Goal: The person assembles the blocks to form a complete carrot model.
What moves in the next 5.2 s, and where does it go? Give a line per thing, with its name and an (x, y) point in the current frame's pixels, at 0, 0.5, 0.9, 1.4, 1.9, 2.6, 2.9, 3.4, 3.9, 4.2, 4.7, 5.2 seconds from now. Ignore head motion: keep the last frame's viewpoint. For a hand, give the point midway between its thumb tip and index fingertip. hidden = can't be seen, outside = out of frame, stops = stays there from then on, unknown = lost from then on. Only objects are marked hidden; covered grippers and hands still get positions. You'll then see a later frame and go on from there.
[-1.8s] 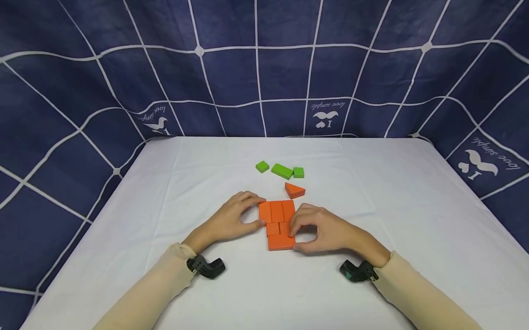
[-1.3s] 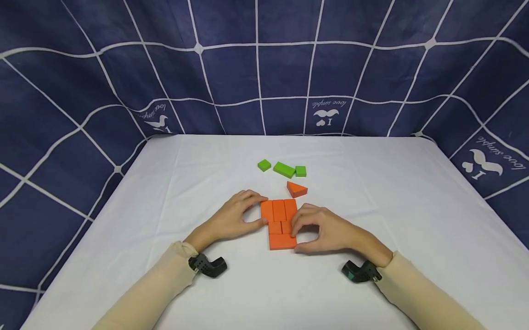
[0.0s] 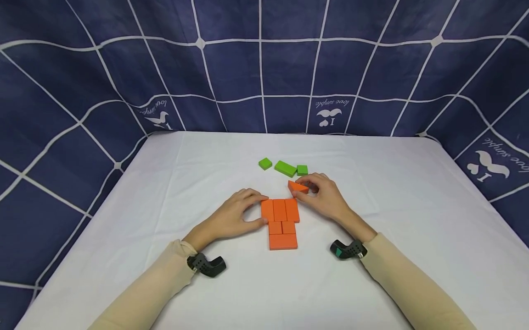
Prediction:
orange triangular block: (297, 188) (297, 189) (294, 194) (304, 193) (297, 204) (286, 234) (284, 243) (284, 250) stops
right hand: (293, 190) (293, 192) (291, 196) (299, 196) (293, 207) (280, 240) (277, 250) (278, 259) (279, 258) (279, 258) (278, 257) (279, 243)

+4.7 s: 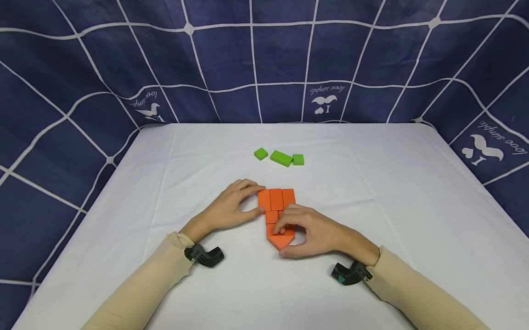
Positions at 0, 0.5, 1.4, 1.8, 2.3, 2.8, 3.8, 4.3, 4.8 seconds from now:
green rectangular block: (281, 159) (281, 159) (281, 159) (281, 159) (281, 159) (281, 159) (280, 159) (279, 164) (277, 177)
right hand: (275, 248) (275, 234) (277, 220) (276, 220) (278, 213) (286, 176) (284, 160) (283, 164) (283, 177)

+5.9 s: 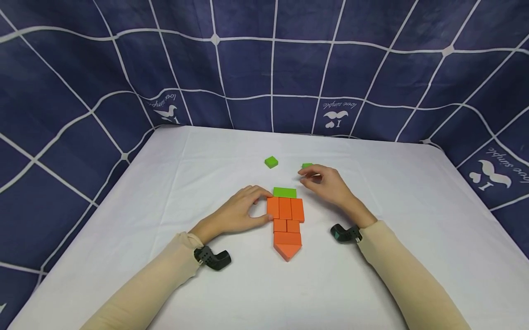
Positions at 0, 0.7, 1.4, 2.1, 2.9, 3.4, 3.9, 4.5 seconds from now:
green square block: (308, 167) (308, 168) (302, 173) (298, 186) stops
right hand: (299, 179) (306, 167) (301, 174) (295, 187) (276, 161) (267, 162) (270, 166) unknown

